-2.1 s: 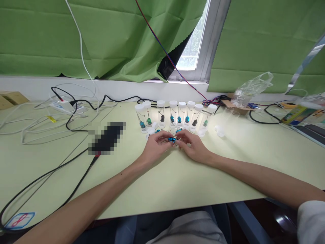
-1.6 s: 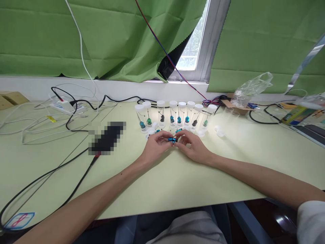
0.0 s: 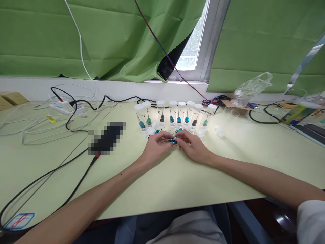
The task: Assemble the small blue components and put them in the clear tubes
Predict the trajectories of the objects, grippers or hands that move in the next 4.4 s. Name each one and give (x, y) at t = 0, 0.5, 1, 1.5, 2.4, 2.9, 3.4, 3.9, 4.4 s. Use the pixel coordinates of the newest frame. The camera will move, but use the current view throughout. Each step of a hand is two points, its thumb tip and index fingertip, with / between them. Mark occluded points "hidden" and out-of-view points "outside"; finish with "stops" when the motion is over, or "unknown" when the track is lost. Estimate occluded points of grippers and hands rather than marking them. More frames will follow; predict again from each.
small blue component with metal rod and black cap: (173, 140) (172, 140) (172, 140) (173, 140) (172, 140) (172, 138) (176, 134) (171, 140) (165, 145)
left hand: (176, 144)/(174, 139) (176, 144)/(174, 139) (176, 144)/(174, 139) (177, 144)/(174, 139) (178, 144)/(175, 140) (177, 142)/(171, 129) (167, 128)/(166, 127) (166, 129)/(165, 129) (166, 133)/(168, 132)
right hand: (178, 141)/(175, 138) (177, 141)/(175, 138) (176, 144)/(175, 138) (177, 143)/(175, 138) (178, 142)/(176, 138) (178, 141)/(177, 137) (181, 137)/(182, 133) (176, 143)/(175, 138) (178, 142)/(175, 140)

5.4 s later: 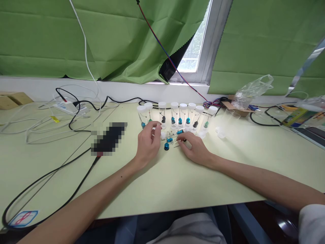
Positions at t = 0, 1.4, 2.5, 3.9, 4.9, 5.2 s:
small blue component with metal rod and black cap: (167, 146) (167, 146) (167, 146) (169, 146) (172, 139) (175, 140)
empty clear tube with white base: (205, 126) (205, 126) (205, 126) (197, 135) hidden hidden
left hand: (161, 126)/(163, 128) (161, 127)/(166, 133) (168, 131)/(169, 136) (173, 134)/(171, 136) (167, 130)/(167, 132) (169, 131)/(168, 133)
right hand: (181, 142)/(177, 141) (202, 125)/(200, 123) (203, 121)/(214, 112) (191, 132)/(192, 124) (183, 144)/(179, 136) (182, 146)/(177, 137)

